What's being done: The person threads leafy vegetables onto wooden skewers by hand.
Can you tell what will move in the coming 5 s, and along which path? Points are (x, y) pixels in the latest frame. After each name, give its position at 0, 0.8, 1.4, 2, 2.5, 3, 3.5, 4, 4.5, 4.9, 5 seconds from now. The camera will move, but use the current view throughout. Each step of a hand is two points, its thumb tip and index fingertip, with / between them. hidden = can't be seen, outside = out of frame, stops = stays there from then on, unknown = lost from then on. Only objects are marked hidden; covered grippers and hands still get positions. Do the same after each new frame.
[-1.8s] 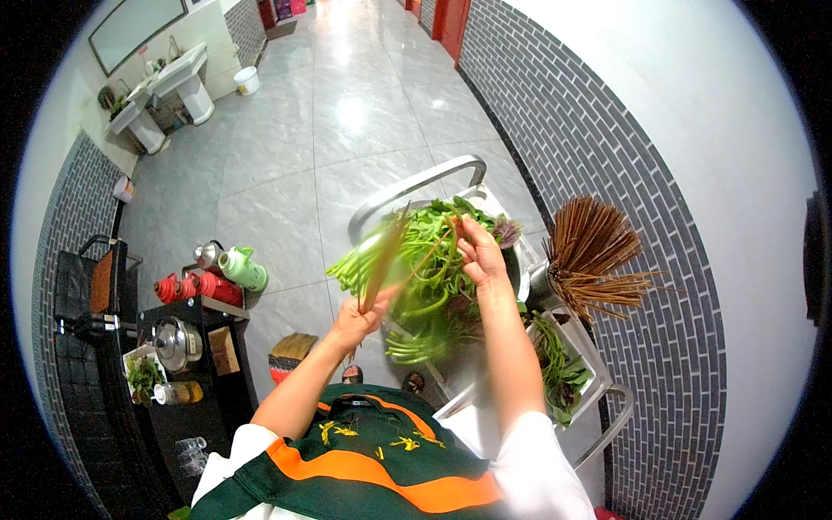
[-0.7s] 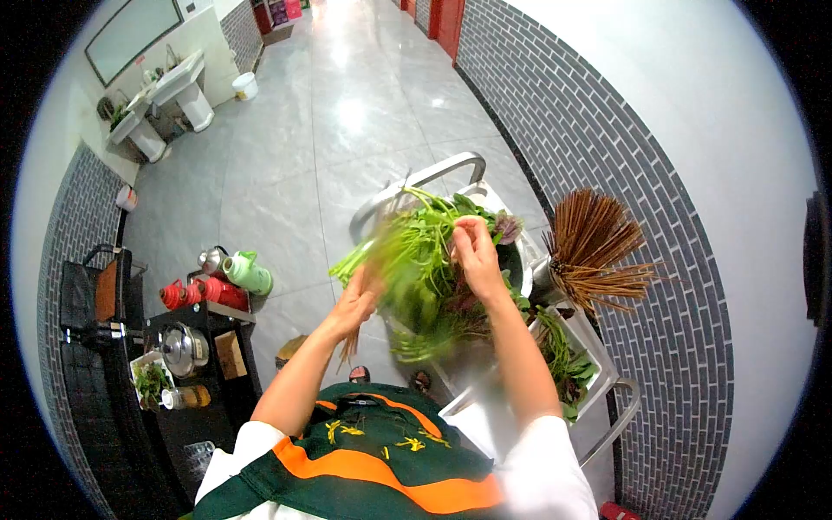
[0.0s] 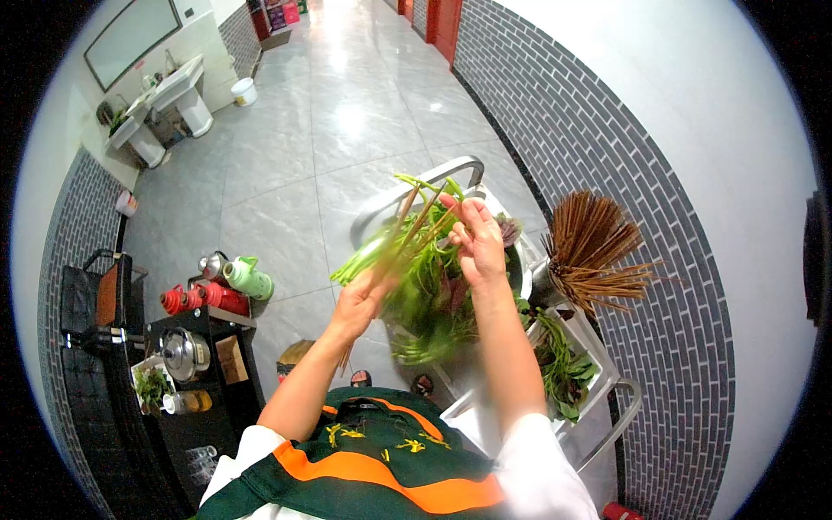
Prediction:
handful of wooden skewers: (380, 266) (386, 259) (387, 261) (379, 250) (363, 242) (385, 247) (397, 246) (397, 250) (392, 246) (397, 254) (398, 254)
skewer of leafy greens: (422, 250) (422, 248) (424, 248) (409, 245) (396, 242) (426, 244) (437, 244) (438, 249) (428, 245) (442, 255) (444, 258)
left hand: (387, 281)/(395, 272) (385, 281)/(382, 278) (384, 282)/(381, 276) (375, 275)/(370, 273) (363, 272)/(358, 271) (378, 273)/(375, 269) (394, 271)/(390, 266) (395, 274)/(392, 270) (393, 266)/(391, 267) (384, 271)/(381, 262) (380, 276)/(385, 260)
right hand: (470, 204)/(467, 204) (471, 208)/(466, 208) (467, 213)/(461, 212) (449, 230)/(448, 225) (433, 335)/(434, 330) (486, 202)/(482, 196) (483, 208)/(476, 202) (475, 216)/(465, 209) (448, 233)/(452, 221) (465, 214)/(472, 204) (466, 212)/(478, 196)

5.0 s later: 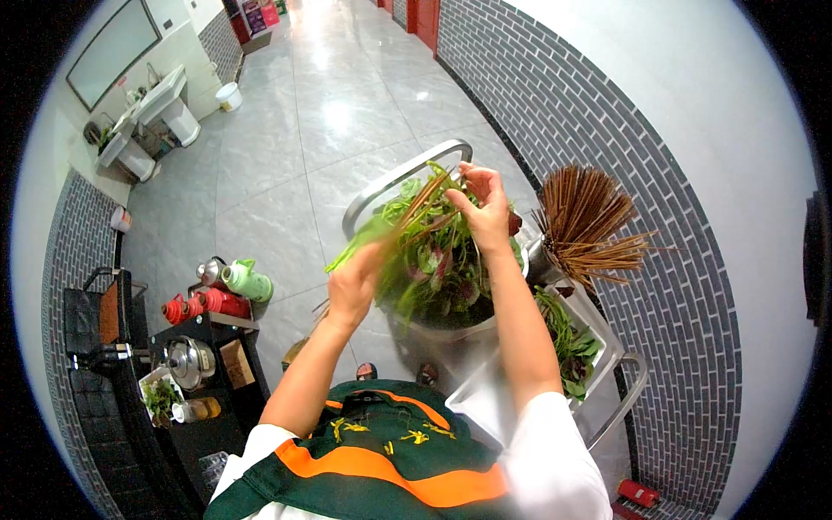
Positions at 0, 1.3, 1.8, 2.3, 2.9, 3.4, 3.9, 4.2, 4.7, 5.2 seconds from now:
handful of wooden skewers: (389, 240) (356, 186) (329, 156) (441, 274) (514, 349) (461, 335) (359, 336) (349, 312) (400, 268) (407, 265)
skewer of leafy greens: (432, 239) (455, 179) (438, 148) (560, 311) (567, 359) (553, 345) (559, 341) stops
left hand: (372, 263)/(376, 248) (353, 197)/(351, 182) (337, 170)/(334, 156) (385, 281)/(396, 265) (499, 365)/(509, 359) (451, 354)/(460, 350) (373, 335)/(381, 328) (355, 321)/(362, 310) (398, 292)/(404, 285) (402, 292)/(408, 284)
right hand: (452, 192)/(464, 176) (519, 292)/(534, 263) (470, 262)/(476, 252) (511, 335)/(606, 292) (580, 359)/(597, 340) (562, 335)/(577, 316) (451, 293)/(456, 281) (428, 262)/(434, 253) (479, 219)/(475, 216) (481, 217)/(478, 217)

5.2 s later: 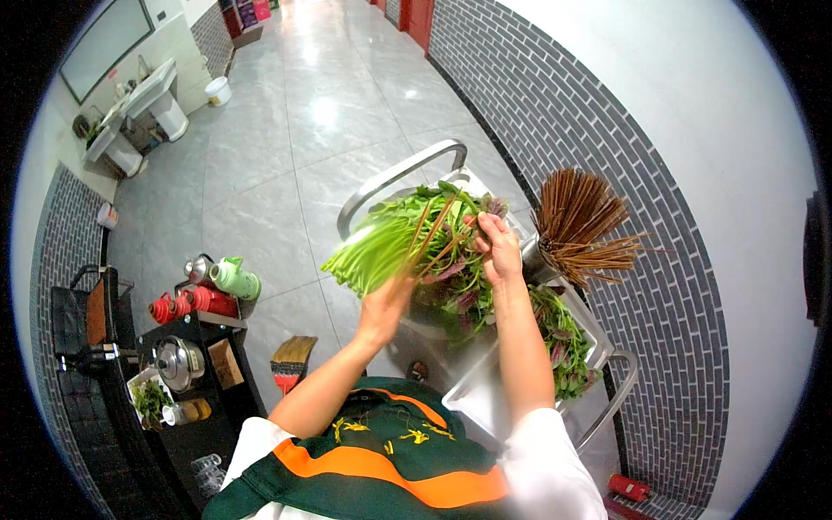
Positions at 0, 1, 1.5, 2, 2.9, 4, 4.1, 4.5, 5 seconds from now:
handful of wooden skewers: (408, 264) (401, 264) (383, 271) (386, 274) (394, 265) (349, 265) (345, 267) (349, 274) (382, 294)
skewer of leafy greens: (459, 266) (445, 286) (437, 276) (444, 275) (447, 287) (560, 340) (557, 339) (559, 345) (570, 334)
left hand: (404, 292)/(409, 283) (399, 296)/(405, 289) (383, 298)/(387, 290) (387, 305)/(395, 295) (393, 296)/(399, 287) (366, 269)/(376, 271) (362, 270)/(372, 271) (364, 293)/(368, 282) (396, 314)/(402, 301)
right hand: (484, 217)/(480, 217) (449, 238)/(440, 236) (452, 228)/(446, 227) (466, 226)/(455, 226) (444, 259)/(444, 248) (578, 324)/(583, 313) (573, 321)/(578, 312) (532, 335)/(536, 307) (492, 244)/(487, 226)

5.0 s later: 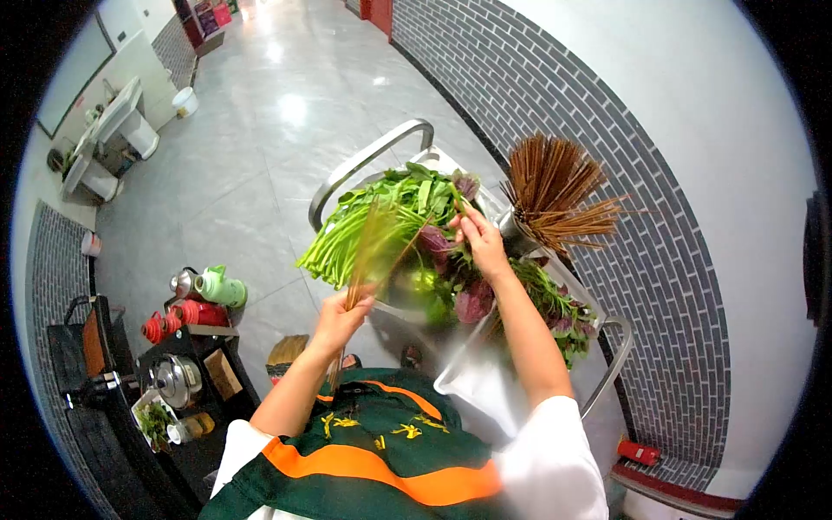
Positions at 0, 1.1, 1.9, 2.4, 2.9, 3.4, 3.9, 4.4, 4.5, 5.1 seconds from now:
handful of wooden skewers: (355, 283) (363, 280) (353, 267) (358, 261) (357, 257) (357, 270) stops
skewer of leafy greens: (462, 266) (422, 282) (401, 276) (417, 267) (414, 272) (418, 273) (418, 273) (419, 278) (419, 278) (411, 272)
left hand: (371, 302)/(376, 289) (371, 307)/(374, 294) (362, 291)/(364, 279) (368, 289)/(372, 274) (369, 279)/(374, 264) (369, 294)/(373, 280) (368, 295)/(374, 280) (370, 298)/(373, 285) (371, 301)/(375, 288) (376, 290)/(379, 274)
right hand: (462, 220)/(456, 202) (433, 223)/(421, 222) (435, 201)/(432, 197) (445, 190)/(433, 189) (423, 212)/(413, 209) (448, 200)/(444, 187) (449, 196)/(442, 191) (442, 202)/(435, 198) (440, 205)/(433, 200) (421, 224)/(414, 221)

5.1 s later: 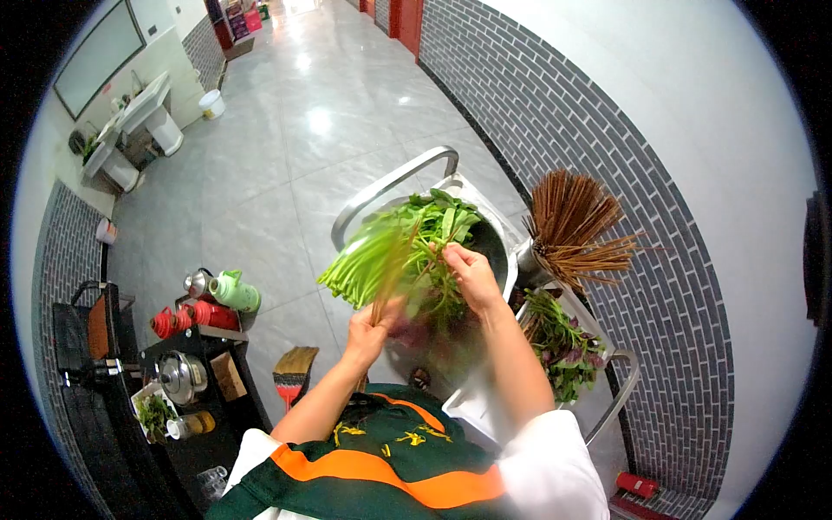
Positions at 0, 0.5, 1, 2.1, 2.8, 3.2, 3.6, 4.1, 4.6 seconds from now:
handful of wooden skewers: (383, 295) (399, 306) (368, 281) (375, 304) (567, 372) (601, 391) (560, 362) (511, 344) (510, 342)
skewer of leafy greens: (432, 299) (423, 274) (484, 287) (567, 344) (598, 359) (632, 396) (611, 394) (566, 343) (564, 345)
left hand: (397, 313)/(400, 298) (413, 308)/(421, 299) (384, 264)/(398, 263) (391, 283)/(401, 281) (559, 387)/(573, 367) (586, 395)/(605, 386) (558, 379)/(567, 368) (506, 356)/(509, 344) (505, 353)/(512, 341)
right hand: (444, 253)/(437, 250) (434, 286)/(441, 273) (528, 287)/(520, 269) (547, 327)/(558, 317) (603, 366)/(604, 365) (630, 409)/(664, 379) (622, 376)/(627, 357) (558, 341)/(582, 311) (557, 359)/(579, 352)

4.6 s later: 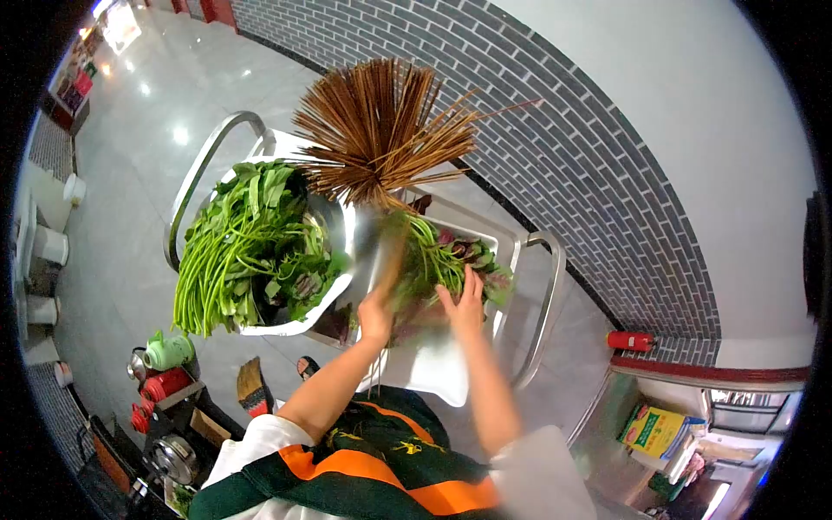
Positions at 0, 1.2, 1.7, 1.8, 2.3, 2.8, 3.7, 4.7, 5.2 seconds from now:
handful of wooden skewers: (383, 286) (379, 304) (433, 310) (434, 311) (312, 355) (207, 373) (203, 367) (154, 395) (161, 396)
small leafy sprig: hidden (459, 329) (467, 347) (467, 370) (406, 349) (263, 328) (244, 320) (190, 349) (206, 354)
left hand: (384, 301)/(385, 285) (381, 302)/(382, 292) (430, 322)/(436, 308) (431, 322)/(435, 307) (318, 369)/(329, 360) (226, 385)/(225, 373) (221, 376)/(215, 366) (162, 378)/(160, 372) (170, 379)/(167, 372)
right hand: (442, 287)/(470, 266) (470, 362)/(477, 346) (478, 388)/(470, 378) (488, 400)/(482, 391) (448, 315)/(441, 300) (254, 274)/(242, 271) (229, 289)/(224, 289) (302, 230)/(298, 226) (314, 267)/(309, 261)

